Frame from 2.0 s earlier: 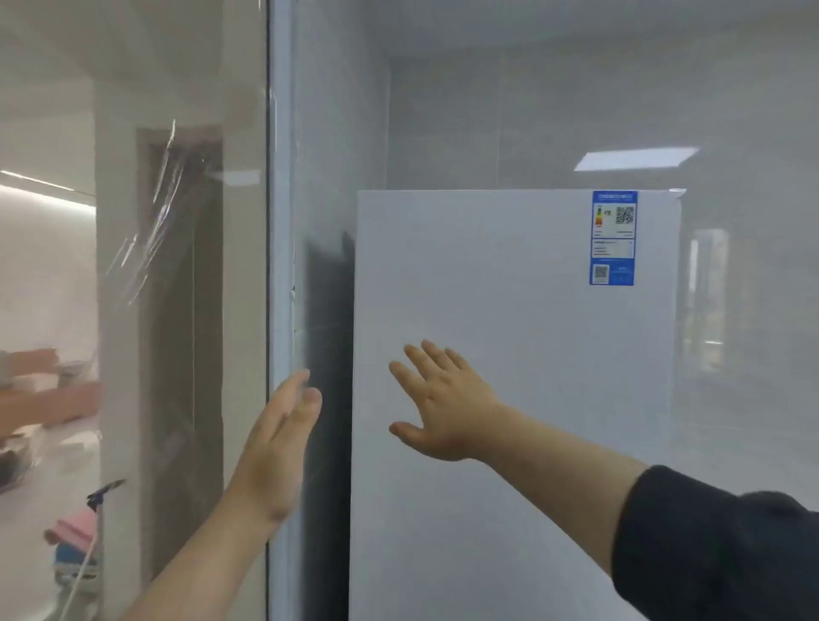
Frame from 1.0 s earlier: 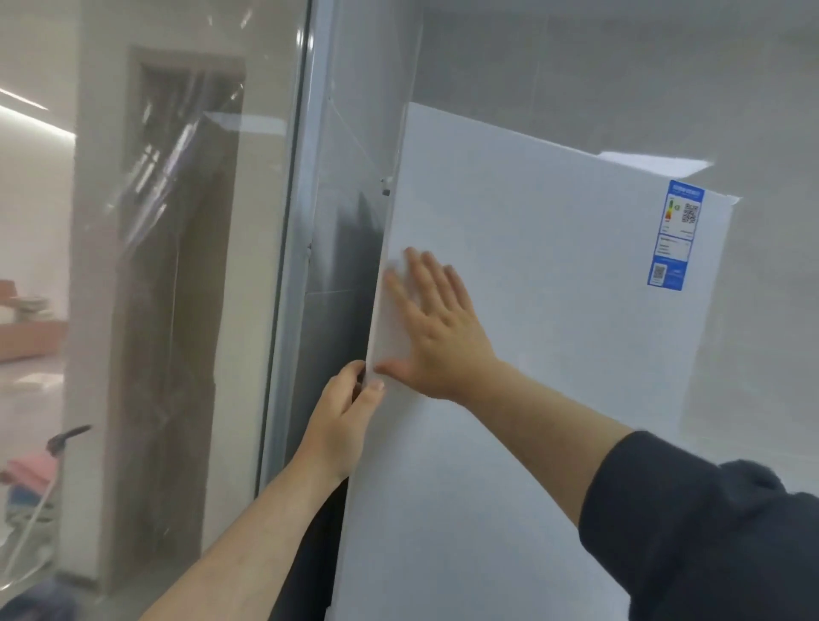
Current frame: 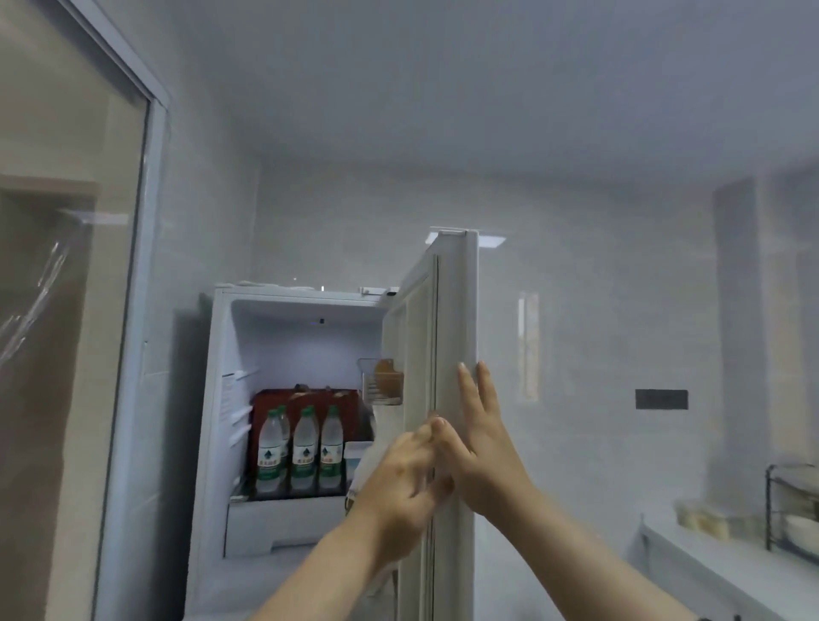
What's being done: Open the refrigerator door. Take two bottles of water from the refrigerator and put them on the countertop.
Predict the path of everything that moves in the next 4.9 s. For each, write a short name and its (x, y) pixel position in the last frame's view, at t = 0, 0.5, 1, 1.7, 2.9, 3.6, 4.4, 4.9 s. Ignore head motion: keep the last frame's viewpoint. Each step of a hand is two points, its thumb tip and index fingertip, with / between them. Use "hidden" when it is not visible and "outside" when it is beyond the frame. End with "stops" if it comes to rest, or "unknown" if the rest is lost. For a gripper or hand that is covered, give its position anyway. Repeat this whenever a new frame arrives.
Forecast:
white refrigerator door: (429, 442) (477, 435) (493, 438) (459, 430) (459, 430) (459, 430) (459, 430) hidden
green-capped water bottle: (270, 455) (270, 455) (270, 455) (270, 455) (268, 440) (272, 400) (452, 446) outside
green-capped water bottle: (305, 452) (305, 452) (305, 452) (305, 452) (301, 444) (299, 404) (561, 483) hidden
left hand: (460, 460)/(475, 437) (550, 495)/(559, 432) (551, 500)/(551, 453) (235, 397)/(224, 362) (282, 451)/(269, 444) (290, 411)/(286, 396) (476, 470)/(488, 423) outside
right hand: (434, 422)/(456, 360) (544, 413)/(545, 371) (545, 411)/(557, 370) (286, 406)/(304, 380) (290, 450)/(308, 439) (291, 413)/(310, 396) (514, 489)/(565, 449) unknown

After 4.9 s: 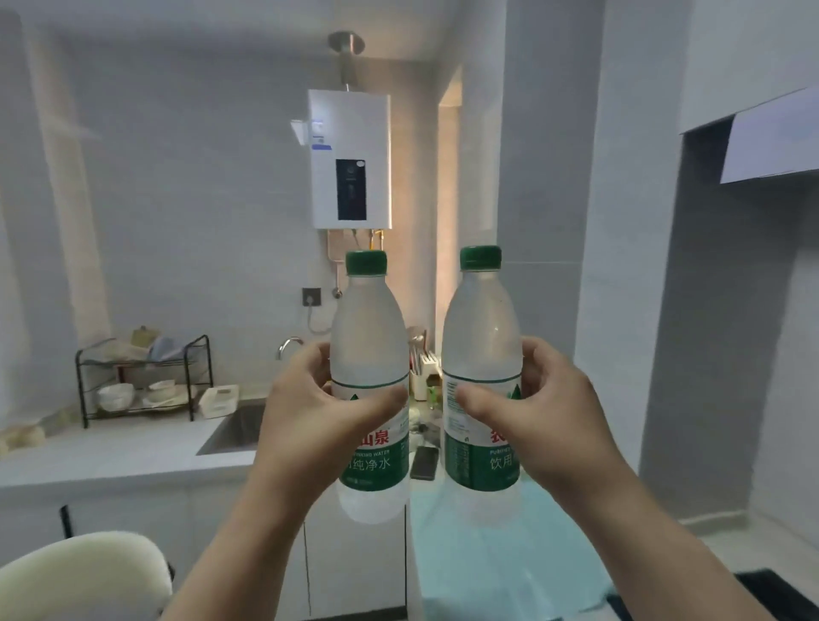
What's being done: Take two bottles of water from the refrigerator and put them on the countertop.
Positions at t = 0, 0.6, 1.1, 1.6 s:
green-capped water bottle: (371, 388) (457, 418) (449, 462) (448, 460)
green-capped water bottle: (482, 384) (499, 418) (482, 461) (479, 460)
left hand: (403, 408)/(370, 352) (473, 423)/(460, 400) (463, 465)/(448, 449) (464, 463)/(445, 444)
right hand: (455, 400)/(482, 352) (485, 420)/(497, 404) (471, 463)/(485, 448) (469, 464)/(482, 446)

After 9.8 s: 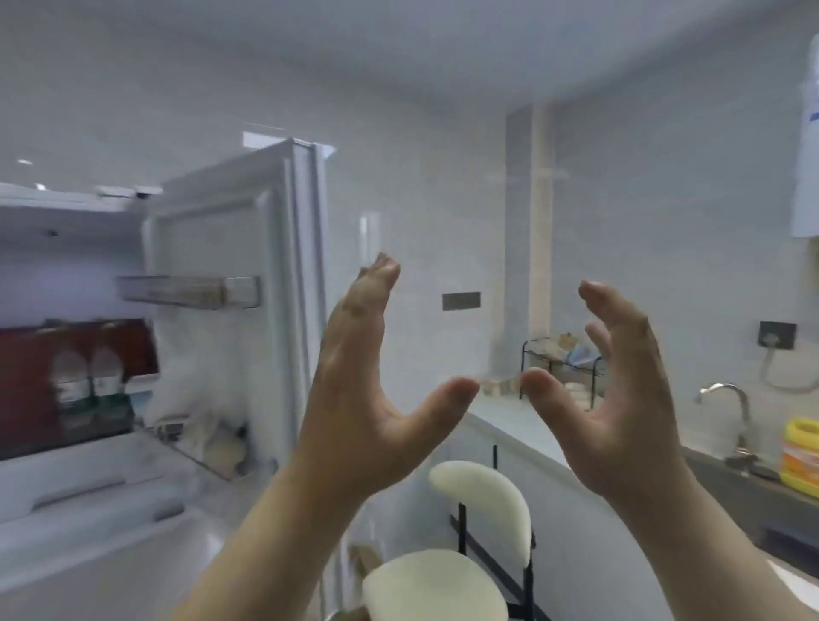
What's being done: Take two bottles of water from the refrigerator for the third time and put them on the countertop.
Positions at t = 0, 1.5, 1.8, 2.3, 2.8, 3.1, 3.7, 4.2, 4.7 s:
green-capped water bottle: (70, 384) (70, 384) (70, 384) (65, 385) outside outside (7, 346) (214, 374) (783, 591)
green-capped water bottle: (106, 378) (106, 378) (106, 378) (99, 379) (54, 349) (26, 344) (78, 351) (268, 412) hidden
left hand: (477, 367)/(396, 261) outside (52, 369)/(23, 357) (72, 390)/(59, 388) (12, 361)/outside outside outside/(19, 342) (210, 423)/(238, 363) outside/(802, 579)
right hand: (530, 362)/(575, 290) (22, 360)/(67, 332) (64, 371)/(109, 352) (78, 379)/(101, 368) (28, 349)/(54, 332) outside/(22, 322) (56, 355)/(69, 325) (264, 410)/(296, 361) outside

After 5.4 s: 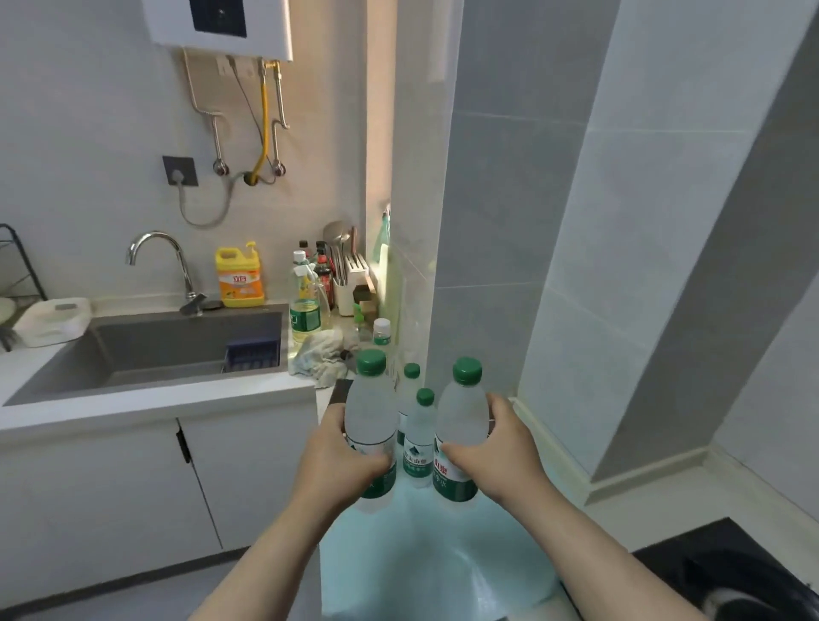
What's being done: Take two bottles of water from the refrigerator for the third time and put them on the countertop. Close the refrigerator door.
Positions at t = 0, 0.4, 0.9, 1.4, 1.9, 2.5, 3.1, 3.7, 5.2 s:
green-capped water bottle: (371, 429) (382, 466) (387, 466) (386, 473) (386, 473) hidden hidden hidden hidden
green-capped water bottle: (461, 435) (443, 462) (440, 466) (441, 469) (441, 469) hidden hidden hidden hidden
left hand: (390, 452)/(367, 416) (397, 483)/(377, 462) (406, 483)/(383, 458) (396, 469)/(356, 422) (141, 268)/outside unknown
right hand: (442, 442)/(465, 408) (429, 467)/(449, 441) (423, 480)/(447, 446) (423, 448)/(456, 405) (357, 260)/(417, 153) unknown

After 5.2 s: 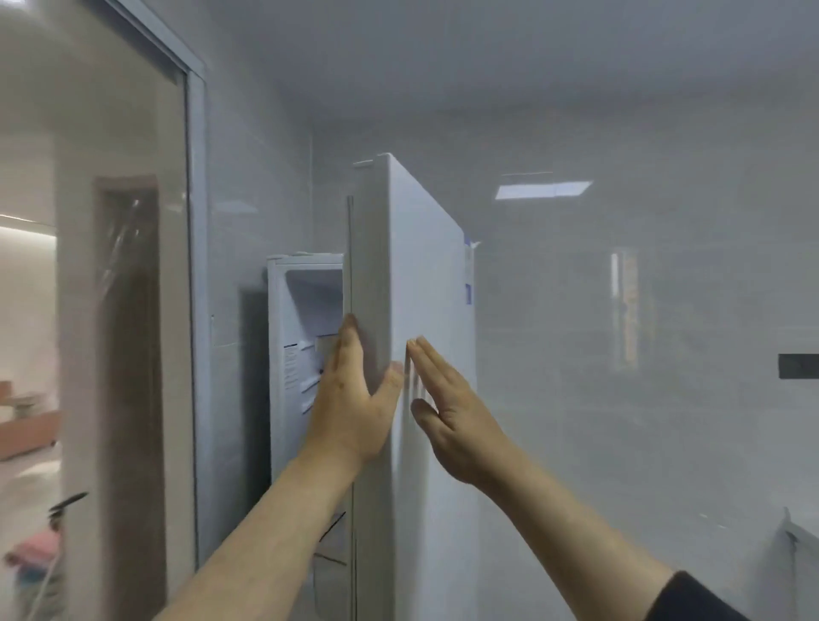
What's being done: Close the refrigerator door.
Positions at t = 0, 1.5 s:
white refrigerator door: (416, 403) (378, 378)
left hand: (396, 357)/(350, 308) (274, 350)/(247, 326)
right hand: (414, 398)/(410, 338) (280, 376)/(281, 344)

